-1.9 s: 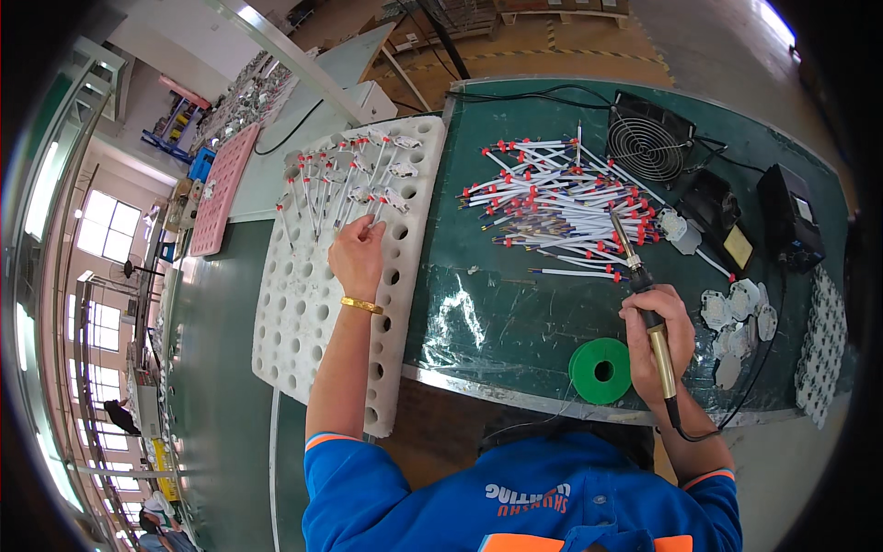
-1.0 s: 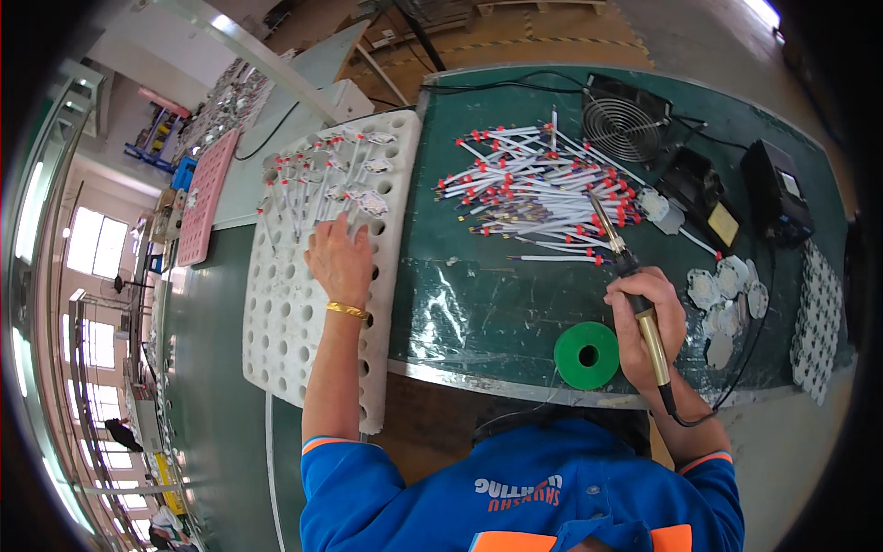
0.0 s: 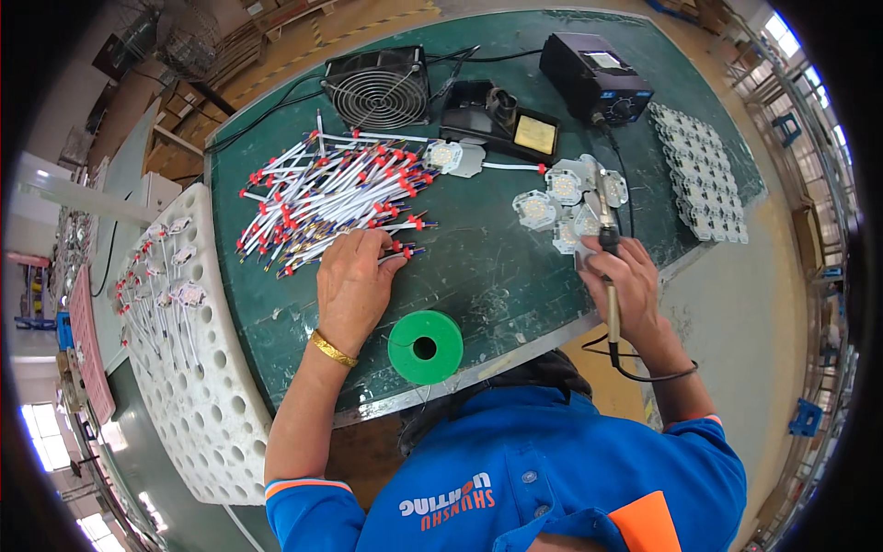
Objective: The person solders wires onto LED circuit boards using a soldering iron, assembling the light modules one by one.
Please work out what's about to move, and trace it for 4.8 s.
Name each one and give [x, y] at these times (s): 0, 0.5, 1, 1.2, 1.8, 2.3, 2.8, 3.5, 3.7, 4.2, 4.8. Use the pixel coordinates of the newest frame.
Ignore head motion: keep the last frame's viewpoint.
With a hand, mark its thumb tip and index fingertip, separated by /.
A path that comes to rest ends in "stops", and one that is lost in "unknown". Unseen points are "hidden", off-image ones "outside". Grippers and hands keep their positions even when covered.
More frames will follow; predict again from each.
soldering iron with gold handle: [610, 251] [555, 204] [548, 211] [534, 213] [469, 232] [444, 242] [467, 210] [474, 204] [462, 216] [467, 217] [453, 232]
white wire with red clip: [382, 259] [389, 259] [402, 245] [399, 244] [394, 257] [368, 249] [391, 256] [400, 260] [400, 267] [398, 270] [390, 279]
white LED circuit board: [534, 210] [533, 208] [516, 223] [504, 226] [430, 257] [398, 244] [414, 227] [424, 219] [424, 226] [427, 223] [418, 241]
left hand: [397, 257]/[386, 245] [392, 266]/[394, 250] [413, 241]/[412, 227] [409, 242]/[411, 220] [414, 253]/[407, 232] [383, 242]/[371, 225] [403, 248]/[400, 229] [405, 253]/[406, 235] [417, 261]/[414, 242] [420, 263]/[416, 251] [411, 266]/[417, 262]
right hand: [590, 267]/[597, 256] [545, 229]/[547, 203] [533, 229]/[539, 215] [521, 230]/[524, 216] [444, 242]/[447, 220] [417, 257]/[419, 227] [433, 214]/[448, 193] [444, 210]/[450, 191] [437, 221]/[441, 203] [436, 225]/[444, 205] [425, 237]/[431, 218]

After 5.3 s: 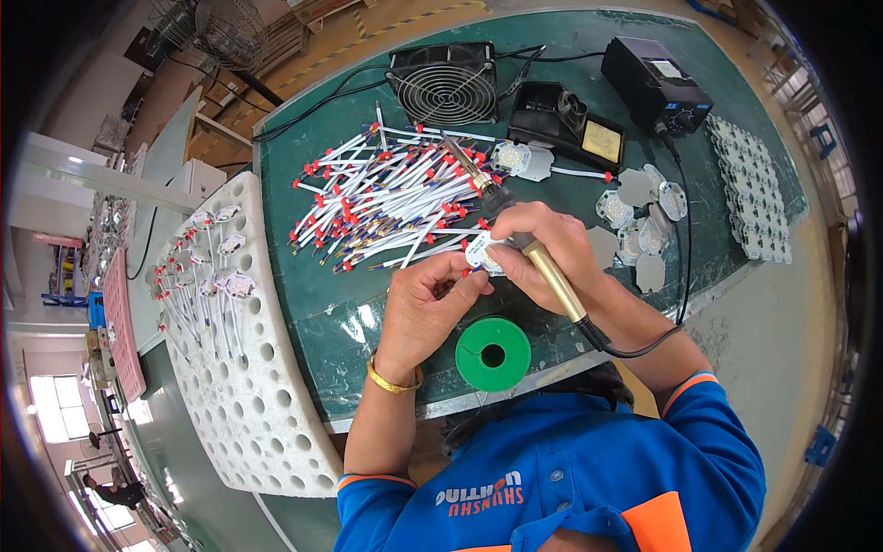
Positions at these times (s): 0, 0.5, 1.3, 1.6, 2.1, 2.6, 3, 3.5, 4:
soldering iron with gold handle: [521, 240] [555, 244] [578, 387] [574, 384] [574, 383] [573, 380] [573, 380] [565, 384] [574, 365]
white wire with red clip: [453, 286] [435, 304] [437, 355] [438, 357] [440, 358] [440, 359] [439, 358] [437, 358] [437, 341]
white LED circuit board: [487, 254] [468, 266] [464, 304] [466, 307] [468, 308] [468, 308] [468, 309] [462, 308] [459, 299]
left hand: [483, 276]/[485, 274] [462, 293]/[463, 300] [458, 340]/[460, 339] [460, 341]/[463, 342] [463, 341]/[464, 343] [464, 342]/[466, 337] [463, 344]/[467, 336] [460, 343]/[462, 340] [456, 332]/[458, 339]
right hand: [496, 250]/[503, 230] [513, 273]/[524, 242] [582, 403]/[569, 410] [578, 393]/[561, 409] [577, 399]/[561, 411] [579, 396]/[562, 409] [580, 392]/[563, 407] [572, 393]/[555, 408] [573, 378]/[559, 390]

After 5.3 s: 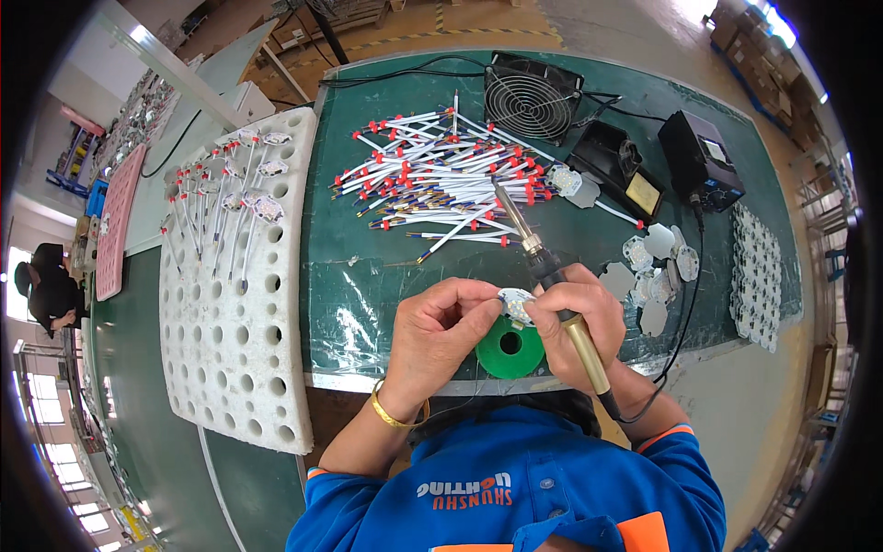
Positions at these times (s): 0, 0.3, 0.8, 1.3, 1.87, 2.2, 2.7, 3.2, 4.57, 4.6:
soldering iron with gold handle: [557, 293] [559, 299] [587, 326] [567, 321] [536, 306] [540, 307] [540, 302] [589, 344] [581, 352] [588, 349]
white wire with red clip: [466, 313] [467, 322] [450, 337] [391, 303] [386, 301] [395, 302] [431, 300] [446, 312] stops
white LED circuit board: [517, 305] [519, 319] [512, 322] [449, 277] [441, 273] [448, 276] [490, 278] [509, 288] stops
left hand: [494, 306]/[496, 295] [495, 315]/[494, 306] [481, 323]/[484, 313] [418, 285]/[416, 273] [412, 282]/[411, 271] [421, 283]/[419, 272] [461, 282]/[458, 278] [478, 295]/[477, 287] stops
right hand: [527, 303]/[543, 297] [528, 315]/[545, 310] [553, 370]/[571, 347] [533, 374]/[547, 337] [493, 322]/[518, 307] [499, 325]/[523, 310] [493, 325]/[522, 305] [583, 400]/[579, 346] [577, 368]/[567, 365] [577, 366]/[569, 360]

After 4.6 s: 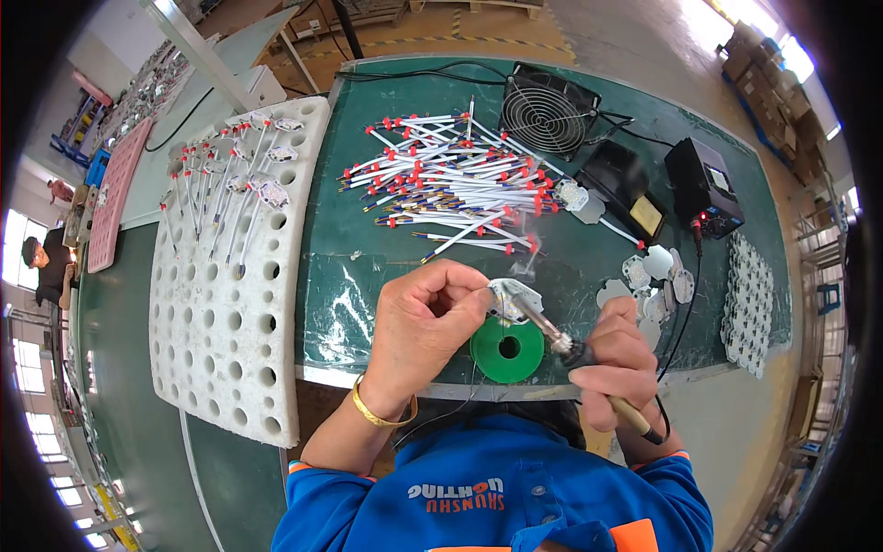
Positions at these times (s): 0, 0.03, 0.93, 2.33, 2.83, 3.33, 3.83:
soldering iron with gold handle: [582, 362] [590, 359] [575, 292] [631, 299] [620, 292] [612, 260] [604, 244]
white wire with red clip: [451, 306] [452, 307] [483, 301] [449, 220] [484, 226] [462, 273] [473, 269]
white LED circuit board: [515, 299] [514, 300] [526, 305] [436, 202] [507, 225] hidden hidden
white wire with red clip: [464, 233] [464, 233] [464, 233] hidden [504, 242] [501, 265] [510, 251]
white LED circuit board: [613, 294] [613, 294] [613, 294] [613, 297] [582, 282] [562, 249] [553, 231]
left hand: [483, 295]/[483, 289] [484, 295]/[485, 289] [487, 282]/[493, 290] [475, 219]/[478, 207] [492, 224]/[501, 203] [493, 228]/[503, 226] [518, 257]/[516, 243]
right hand: [576, 378]/[570, 373] [577, 376]/[571, 368] [544, 302]/[559, 279] [621, 305]/[622, 290] [594, 293]/[612, 276] [568, 265]/[598, 241] [555, 244]/[587, 220]

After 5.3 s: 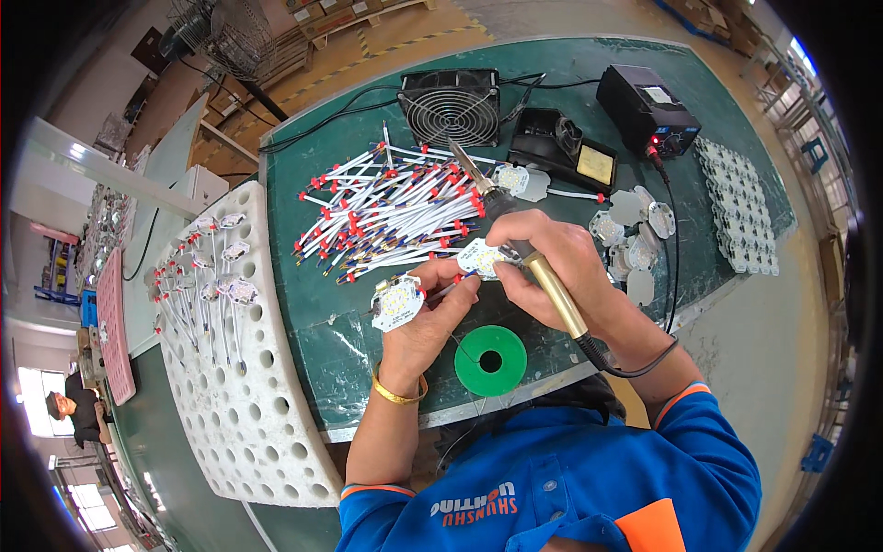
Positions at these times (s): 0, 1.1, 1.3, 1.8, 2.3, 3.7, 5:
soldering iron with gold handle: [526, 254] [521, 257] [578, 271] [563, 380] [555, 375] [550, 375] [519, 279]
white wire with red clip: [430, 298] [401, 319] [389, 342] [396, 362] [396, 361] [399, 364] [418, 332]
white LED circuit board: [397, 302] [373, 313] [359, 342] [365, 367] [365, 366] [367, 371] [389, 324]
white wire with red clip: [447, 288] [431, 313] [416, 325] [419, 343] [419, 343] [421, 346] [449, 314]
white LED circuit board: [484, 259] [461, 273] [440, 283] [447, 296] [446, 296] [447, 298] [485, 292]
left hand: [473, 283]/[467, 267] [455, 297]/[456, 292] [439, 313]/[435, 310] [443, 328]/[436, 326] [442, 331]/[434, 317] [444, 332]/[433, 317] [460, 304]/[456, 279]
right hand: [505, 264]/[501, 238] [487, 279]/[491, 245] [540, 310]/[540, 278] [568, 400]/[555, 399] [556, 383]/[541, 392] [556, 387]/[535, 399] [490, 288]/[496, 281]

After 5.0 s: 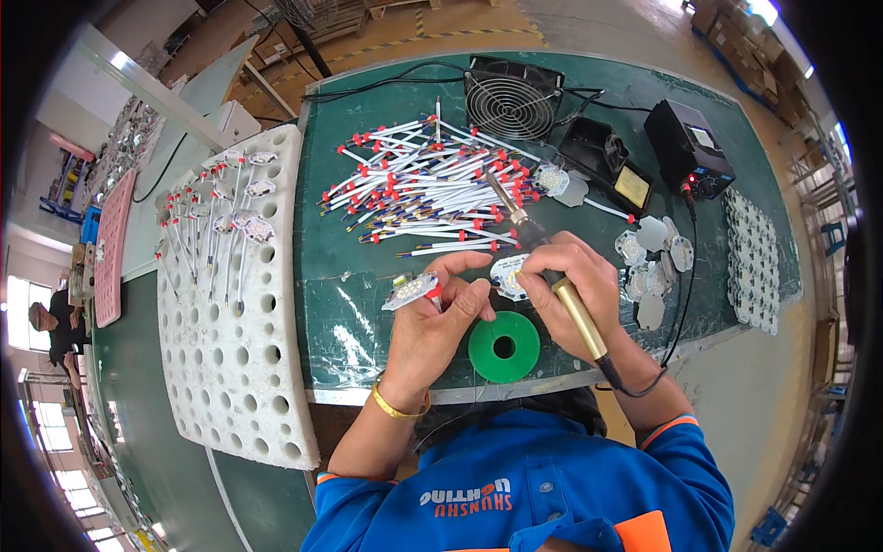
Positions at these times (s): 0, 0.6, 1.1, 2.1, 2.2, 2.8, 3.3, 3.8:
soldering iron with gold handle: [550, 272] [565, 293] [558, 310] [575, 375] [572, 377] [569, 372] [565, 361] [541, 294]
white wire with red clip: [437, 304] [455, 314] [454, 338] hidden hidden hidden hidden [440, 329]
white LED circuit board: [410, 290] [426, 309] [427, 330] [418, 346] [421, 350] [416, 346] [414, 330] [413, 313]
white wire with red clip: [472, 293] [474, 304] [469, 316] [462, 319] [464, 321] [461, 319] [455, 313] [461, 310]
white LED circuit board: [513, 277] [526, 284] [518, 302] [509, 311] stops
left hand: [487, 285]/[486, 260] [496, 290]/[502, 275] [484, 306]/[489, 292] [476, 314]/[479, 304] [476, 315]/[478, 305] [477, 314]/[480, 302] [473, 307]/[477, 298] [477, 297]/[486, 291]
right hand: [519, 275]/[530, 267] [525, 288]/[550, 290] [520, 311]/[543, 311] [574, 392]/[559, 396] [573, 392]/[556, 399] [570, 390]/[552, 396] [565, 379]/[550, 382] [521, 315]/[525, 299]

